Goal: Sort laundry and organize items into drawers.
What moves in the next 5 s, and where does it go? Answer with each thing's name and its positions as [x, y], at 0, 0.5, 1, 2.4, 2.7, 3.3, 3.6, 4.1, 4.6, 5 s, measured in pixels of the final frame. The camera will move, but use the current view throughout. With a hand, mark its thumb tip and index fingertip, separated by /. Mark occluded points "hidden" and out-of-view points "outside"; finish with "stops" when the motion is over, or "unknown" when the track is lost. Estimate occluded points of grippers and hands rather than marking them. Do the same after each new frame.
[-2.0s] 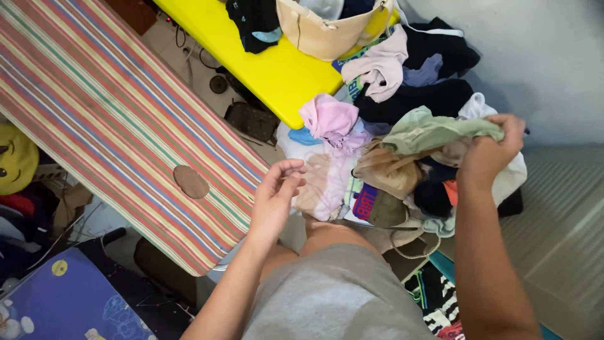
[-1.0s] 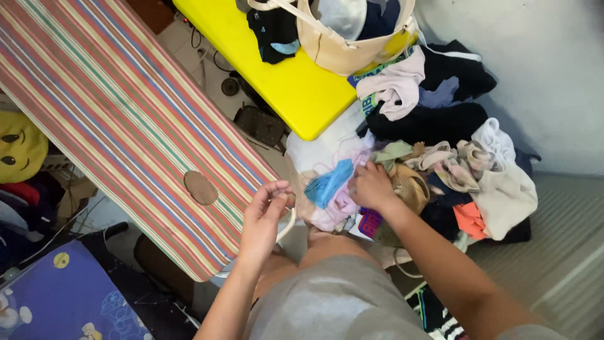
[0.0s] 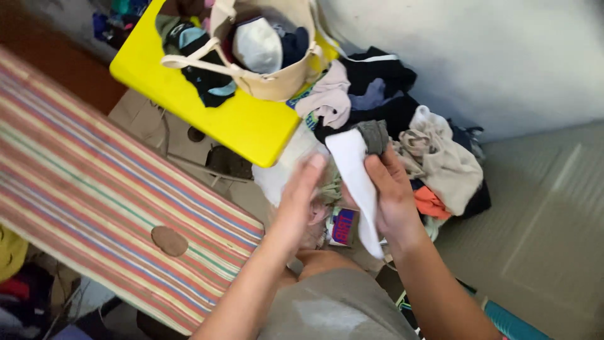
gray and black sock: [372, 135] [275, 161] [259, 158] [280, 171] [283, 188] [303, 218] [279, 225] [314, 219] [297, 245] [303, 246]
white sock: [357, 184] [296, 203] [250, 180] [260, 181] [261, 194] [280, 221] [256, 226] [290, 218] [282, 221] [293, 224]
pale pink garment: [327, 96] [327, 96] [310, 151] hidden hidden hidden hidden hidden hidden hidden
black and lavender garment: [370, 94] [370, 94] [370, 94] [324, 127] [326, 139] [313, 168] [328, 187] stops
cream garment: [451, 170] [451, 170] [451, 170] [451, 170] [464, 170] [463, 195] [449, 182] [350, 126] [339, 84] [339, 84]
bright orange garment: [429, 202] [429, 202] [429, 202] [429, 202] [429, 202] [429, 202] [429, 202] [376, 204] [318, 196] [318, 196]
pale blue garment: hidden hidden hidden hidden hidden hidden hidden [413, 187] [413, 187] [422, 162]
left hand: [319, 168]/[311, 148] [282, 186]/[285, 168] [269, 175]/[266, 166] [271, 188]/[270, 178] [272, 202]/[270, 194] [292, 230]/[290, 217] [265, 240]/[264, 228] [295, 236]/[296, 227] [284, 233]/[275, 221] [287, 234]/[284, 220]
right hand: [373, 161]/[362, 146] [340, 156]/[336, 147] [315, 160]/[311, 153] [310, 166]/[311, 144] [384, 144]/[404, 129] [309, 157]/[315, 133] [437, 173]/[462, 164] [335, 161]/[349, 141] [382, 204]/[426, 193] [381, 186]/[399, 172]

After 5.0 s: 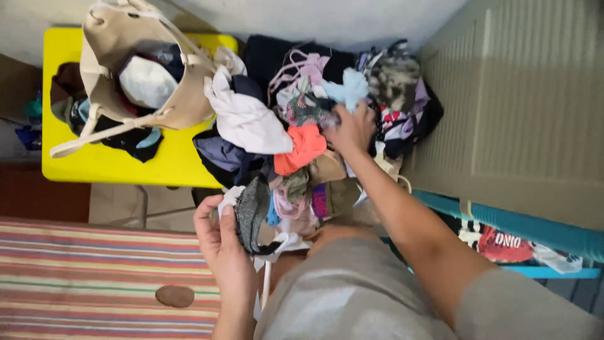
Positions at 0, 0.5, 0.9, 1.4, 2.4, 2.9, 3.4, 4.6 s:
gray and black sock: [250, 215] [237, 200] [237, 168] hidden hidden hidden hidden [214, 187]
white sock: [230, 200] [213, 194] [270, 214] [251, 132] [226, 133] [223, 135] [227, 134] [235, 208]
pale blue garment: [347, 90] [219, 108] stops
white floral garment: [292, 97] [292, 97] [292, 97] [292, 97] [288, 105] [342, 139] [337, 160] [337, 160]
gray camouflage garment: [393, 77] [393, 77] [393, 77] [393, 77] [393, 77] [393, 77] [382, 68] [264, 103]
left hand: [227, 212]/[220, 201] [215, 212]/[220, 204] [247, 196]/[219, 169] [271, 169]/[276, 128] [238, 164]/[244, 136] [235, 165]/[241, 137] [241, 165]/[245, 137] [209, 202]/[200, 183]
right hand: [327, 131]/[335, 110] [225, 167]/[217, 137] [298, 139]/[301, 134] [295, 112]/[295, 113] [291, 110]/[275, 73] [348, 136]/[351, 116] [362, 118]/[370, 102] [277, 114]/[274, 96]

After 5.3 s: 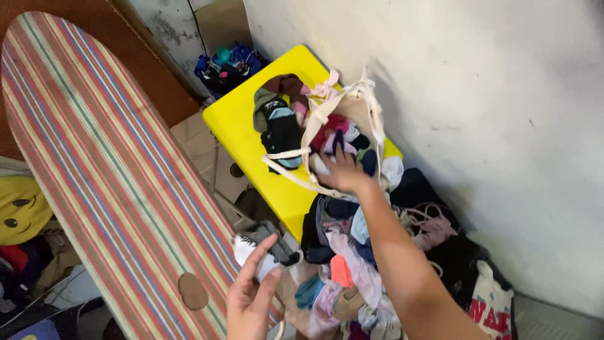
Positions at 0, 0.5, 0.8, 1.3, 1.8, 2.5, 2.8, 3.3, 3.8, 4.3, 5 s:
gray and black sock: [272, 242] [274, 241] [264, 258] [323, 234] [273, 248] [300, 294] [318, 339] hidden hidden hidden hidden
white sock: [251, 255] [254, 253] [244, 269] [306, 252] [259, 263] [276, 310] outside outside outside [296, 309] outside
white sock: hidden hidden hidden hidden hidden [404, 216] outside outside outside [298, 310] outside
beige tote bag: [344, 142] [348, 141] [347, 143] [347, 138] [352, 145] [339, 156] stops
left hand: [275, 271]/[269, 239] [280, 273]/[272, 247] [268, 279]/[262, 252] [330, 268]/[327, 234] [285, 278]/[277, 250] [304, 332]/[304, 295] outside outside outside [284, 281]/[277, 249] outside
right hand: [319, 180]/[321, 153] [348, 132]/[360, 128] [353, 138]/[356, 138] [361, 134]/[363, 124] [354, 142]/[360, 136] [433, 212]/[442, 215] outside outside [376, 332]/[384, 329] [332, 277]/[333, 266] outside

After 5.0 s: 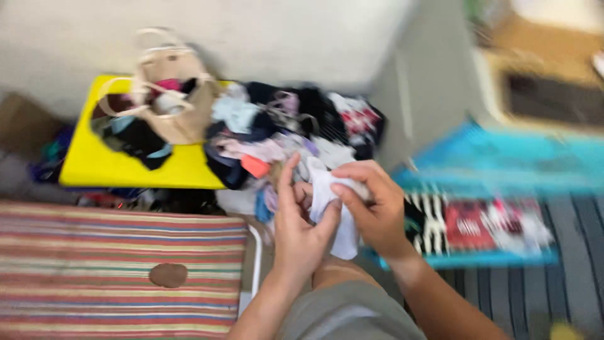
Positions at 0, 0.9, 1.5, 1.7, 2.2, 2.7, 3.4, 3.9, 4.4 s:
white sock: [332, 206] [526, 311] [564, 282] [581, 255] outside outside [538, 203] [523, 207] [550, 221]
white sock: [334, 206] [528, 312] [566, 283] [583, 256] outside outside [538, 203] [523, 207] [550, 221]
left hand: [333, 201]/[296, 155] [549, 338]/[509, 275] [592, 280]/[565, 252] [600, 258]/[570, 226] outside outside [556, 202]/[547, 185] [527, 206]/[520, 192] [508, 212]/[502, 200]
right hand: [337, 186]/[340, 173] [581, 333]/[567, 321] outside outside outside outside [545, 201]/[573, 191] [491, 209]/[502, 205] [495, 201]/[514, 187]

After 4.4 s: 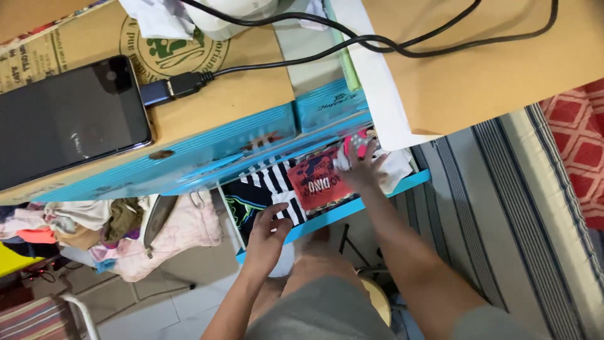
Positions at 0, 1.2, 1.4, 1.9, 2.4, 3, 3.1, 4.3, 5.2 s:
white sock: [392, 168] [382, 159] stops
white sock: [392, 168] [382, 159] stops
blue plastic drawer: [319, 186] [319, 186] [322, 178] [324, 178] [322, 175] [328, 184] [328, 184] [319, 173] [311, 169]
left hand: [288, 224]/[286, 207] [264, 215]/[250, 202] [257, 215]/[241, 208] [248, 215]/[243, 206] [252, 214]/[249, 210] [328, 207]/[317, 176] [326, 209]/[315, 178] [292, 231]/[281, 206] [276, 219]/[271, 206]
right hand: [333, 171]/[351, 143] [374, 188]/[382, 181] [376, 198]/[378, 191] [364, 197]/[362, 190] [365, 195]/[370, 190] [351, 173]/[355, 151] [349, 175]/[356, 157] [326, 207]/[329, 185] [345, 180]/[348, 174]

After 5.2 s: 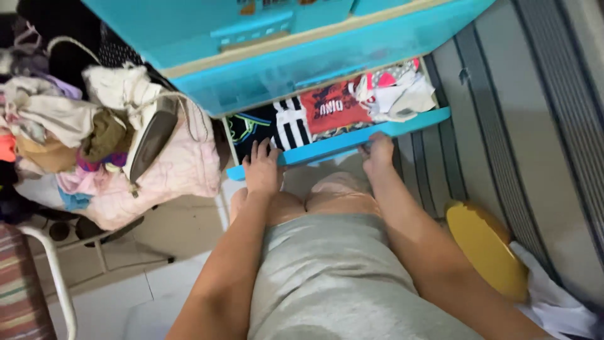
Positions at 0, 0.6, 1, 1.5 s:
blue plastic drawer: [332, 113] [341, 112] [357, 80] [357, 80]
left hand: [282, 169]/[278, 151] [297, 140]/[293, 123] [298, 117]/[297, 101] [303, 75]/[305, 58]
right hand: [371, 135]/[374, 129] [398, 121]/[390, 116] [424, 117]/[414, 110] [450, 82]/[436, 72]

